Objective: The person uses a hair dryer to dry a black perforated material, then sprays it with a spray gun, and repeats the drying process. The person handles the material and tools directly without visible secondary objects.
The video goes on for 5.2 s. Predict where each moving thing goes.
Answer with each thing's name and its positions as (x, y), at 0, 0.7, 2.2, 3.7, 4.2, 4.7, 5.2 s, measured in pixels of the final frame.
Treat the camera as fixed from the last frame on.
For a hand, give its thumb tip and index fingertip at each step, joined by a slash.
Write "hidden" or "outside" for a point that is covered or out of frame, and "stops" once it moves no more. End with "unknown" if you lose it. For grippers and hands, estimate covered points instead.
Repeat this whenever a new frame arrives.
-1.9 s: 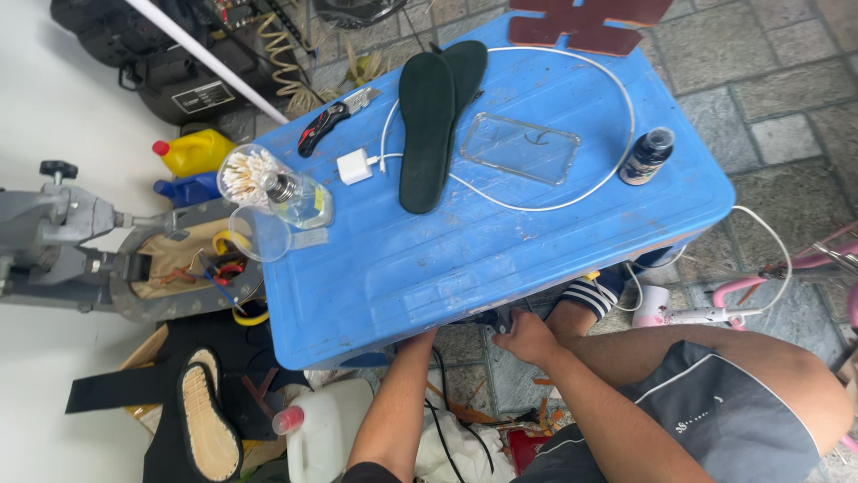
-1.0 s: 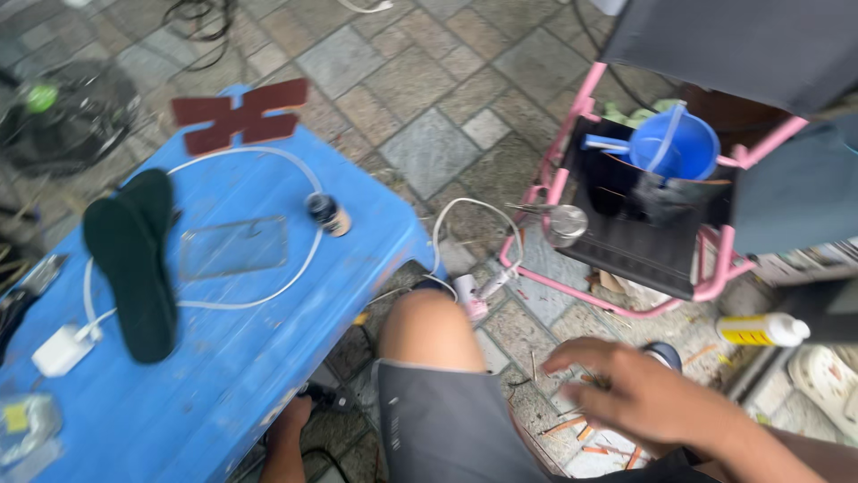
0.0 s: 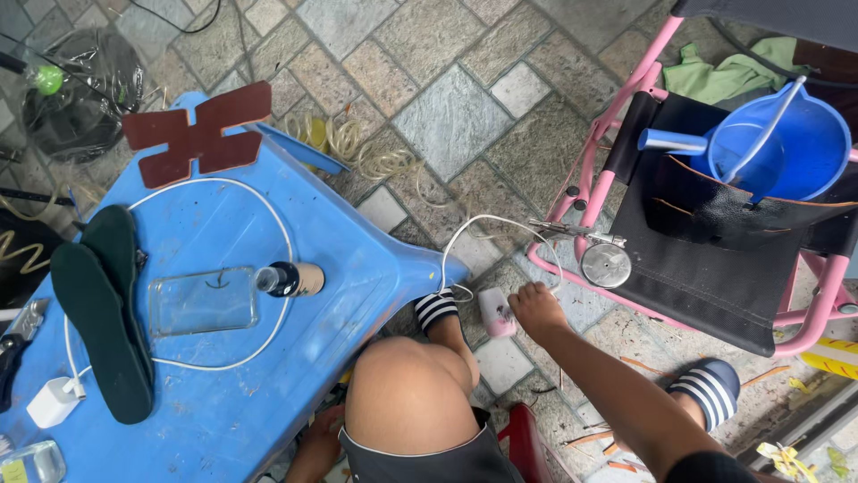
pink hair dryer: (499, 311) (561, 461) (806, 333) (725, 265) (732, 267) (740, 272) (718, 260)
left hand: (350, 417)/(348, 401) (388, 431)/(380, 399) (630, 258)/(626, 214) (600, 264)/(594, 236) (595, 264)/(591, 237) (591, 251)/(580, 228) (594, 246)/(578, 233)
right hand: (524, 312)/(518, 298) outside/(634, 459) (748, 352)/(787, 342) (685, 288)/(738, 271) (689, 285)/(725, 291) (692, 289)/(734, 288) (677, 280)/(712, 285)

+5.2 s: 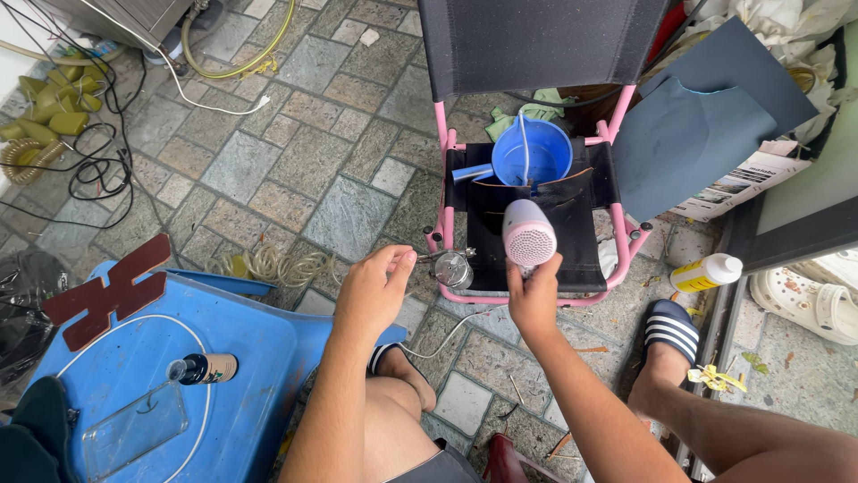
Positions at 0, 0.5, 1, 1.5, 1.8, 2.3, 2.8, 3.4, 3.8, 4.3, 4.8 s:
pink hair dryer: (528, 236) (512, 233) (491, 230) (500, 232) (505, 231) (547, 249) (554, 246) (563, 273) (584, 273) (547, 280) (523, 279)
left hand: (413, 255)/(409, 252) (407, 253)/(404, 252) (402, 253)/(398, 254) (400, 255)/(398, 254) (400, 255)/(397, 255) (411, 257)/(409, 257) (415, 282)/(411, 277) (418, 305)/(407, 292) stops
right hand: (511, 260)/(535, 254) (499, 259)/(524, 248) (485, 257)/(507, 244) (492, 258)/(514, 244) (495, 257)/(517, 246) (524, 271)/(552, 253) (532, 272)/(541, 267) (537, 294)/(542, 292) (554, 292)/(558, 291) (526, 304)/(531, 298) (502, 303)/(504, 296)

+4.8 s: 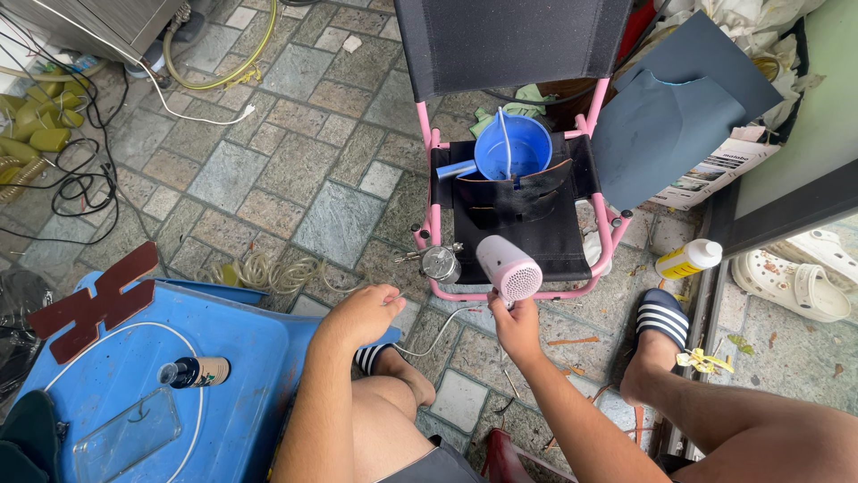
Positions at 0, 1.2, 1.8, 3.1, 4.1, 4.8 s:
pink hair dryer: (509, 270) (589, 248) (541, 221) (600, 200) (589, 213) (558, 250)
left hand: (402, 301)/(394, 292) (403, 302)/(395, 290) (400, 303)/(394, 291) (406, 301)/(401, 290) (404, 302)/(401, 290) (409, 275)/(409, 269)
right hand: (491, 294)/(493, 288) (559, 271)/(567, 267) (522, 246)/(533, 234) (570, 227)/(577, 221) (559, 239)/(567, 232) (531, 273)/(538, 268)

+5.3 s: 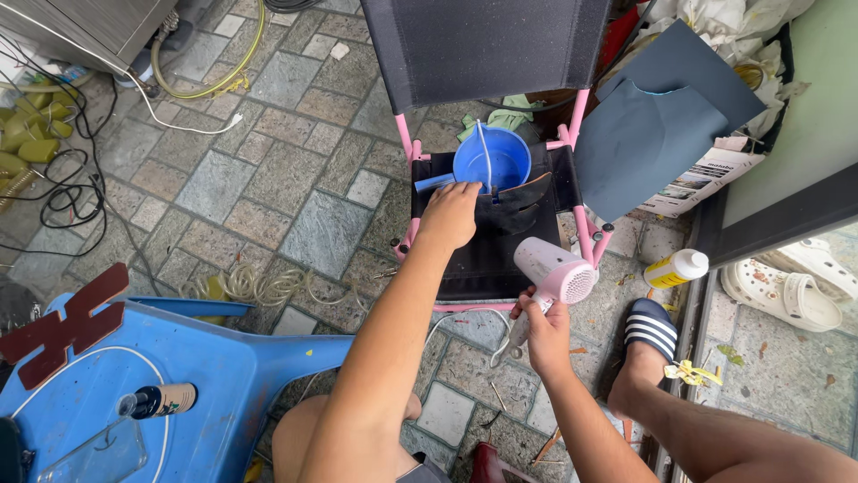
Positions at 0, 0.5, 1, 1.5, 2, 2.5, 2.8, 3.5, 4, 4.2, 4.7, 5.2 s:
pink hair dryer: (554, 272) (542, 277) (564, 273) (556, 275) (572, 276) (606, 274) (607, 349) (591, 367) (568, 362) (545, 353) (530, 406) (598, 332)
black slotted leather piece: (507, 208) (508, 210) (509, 208) (507, 214) (513, 212) (504, 221) (505, 251) (484, 297) (480, 284) (479, 282) (481, 286) (483, 291)
left hand: (465, 211)/(478, 182) (470, 221)/(483, 188) (479, 228)/(501, 188) (510, 205)/(492, 208) (522, 239)/(487, 207) (496, 180)/(507, 212) (471, 201)/(529, 232) (425, 247)/(503, 265) (427, 247)/(492, 253) (428, 247)/(491, 250) (417, 243)/(488, 247) (417, 243)/(493, 250)
right hand: (525, 298)/(530, 293) (517, 303)/(520, 297) (533, 296)/(538, 290) (530, 301)/(532, 294) (545, 302)/(547, 296) (600, 317)/(595, 301) (630, 379)/(614, 351) (611, 388)/(598, 358) (590, 381)/(577, 351) (569, 384)/(559, 350) (562, 412)/(552, 383) (618, 365)/(611, 325)

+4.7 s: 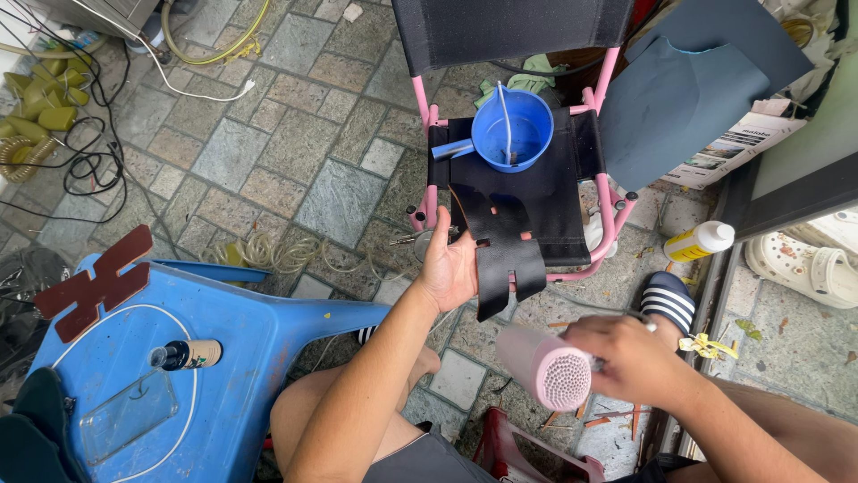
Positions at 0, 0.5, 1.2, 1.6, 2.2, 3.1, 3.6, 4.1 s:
pink hair dryer: (546, 368) (617, 297) (593, 341) (624, 279) (628, 263) (605, 278) (608, 293) (580, 314)
black slotted leather piece: (500, 250) (502, 254) (509, 257) (501, 283) (507, 293) (502, 298) (505, 291) (507, 262)
left hand: (436, 205)/(507, 211) (436, 204)/(512, 214) (456, 219)/(513, 225) (473, 232)/(514, 253) (492, 246)/(516, 259) (492, 249)/(516, 262) (487, 236)/(529, 267) (465, 218)/(519, 233)
right hand: (577, 374)/(568, 346) (636, 329)/(632, 290) (614, 369)/(606, 339) (627, 321)/(635, 298) (616, 308)/(623, 294) (611, 320)/(610, 304) (622, 325)/(627, 302) (597, 348)/(599, 306)

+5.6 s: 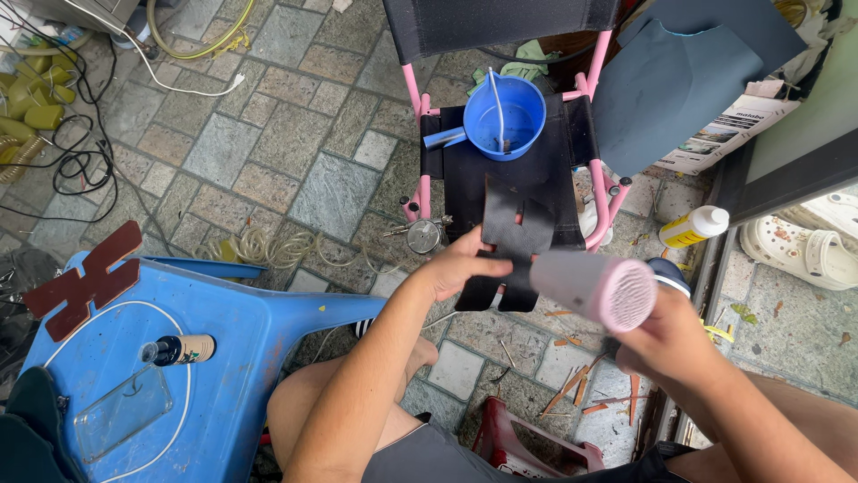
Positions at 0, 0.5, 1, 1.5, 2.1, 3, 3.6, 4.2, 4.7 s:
pink hair dryer: (595, 288) (641, 274) (598, 284) (536, 341) (590, 268) (636, 243) (585, 291) (545, 337) (518, 369)
black slotted leather piece: (507, 246) (503, 253) (500, 251) (504, 250) (499, 270) (501, 270) (500, 250) stops
left hand: (508, 257)/(517, 223) (506, 284)/(511, 233) (490, 227)/(509, 234) (468, 206)/(517, 216) (474, 219)/(523, 243) (473, 218)/(524, 247) (446, 197)/(512, 215) stops
right hand: (607, 328)/(604, 308) (646, 313)/(651, 294) (608, 323)/(611, 295) (563, 367)/(549, 332) (594, 315)/(592, 294) (643, 287)/(634, 277) (602, 335)/(591, 300) (578, 361)/(565, 328) (559, 376)/(542, 345)

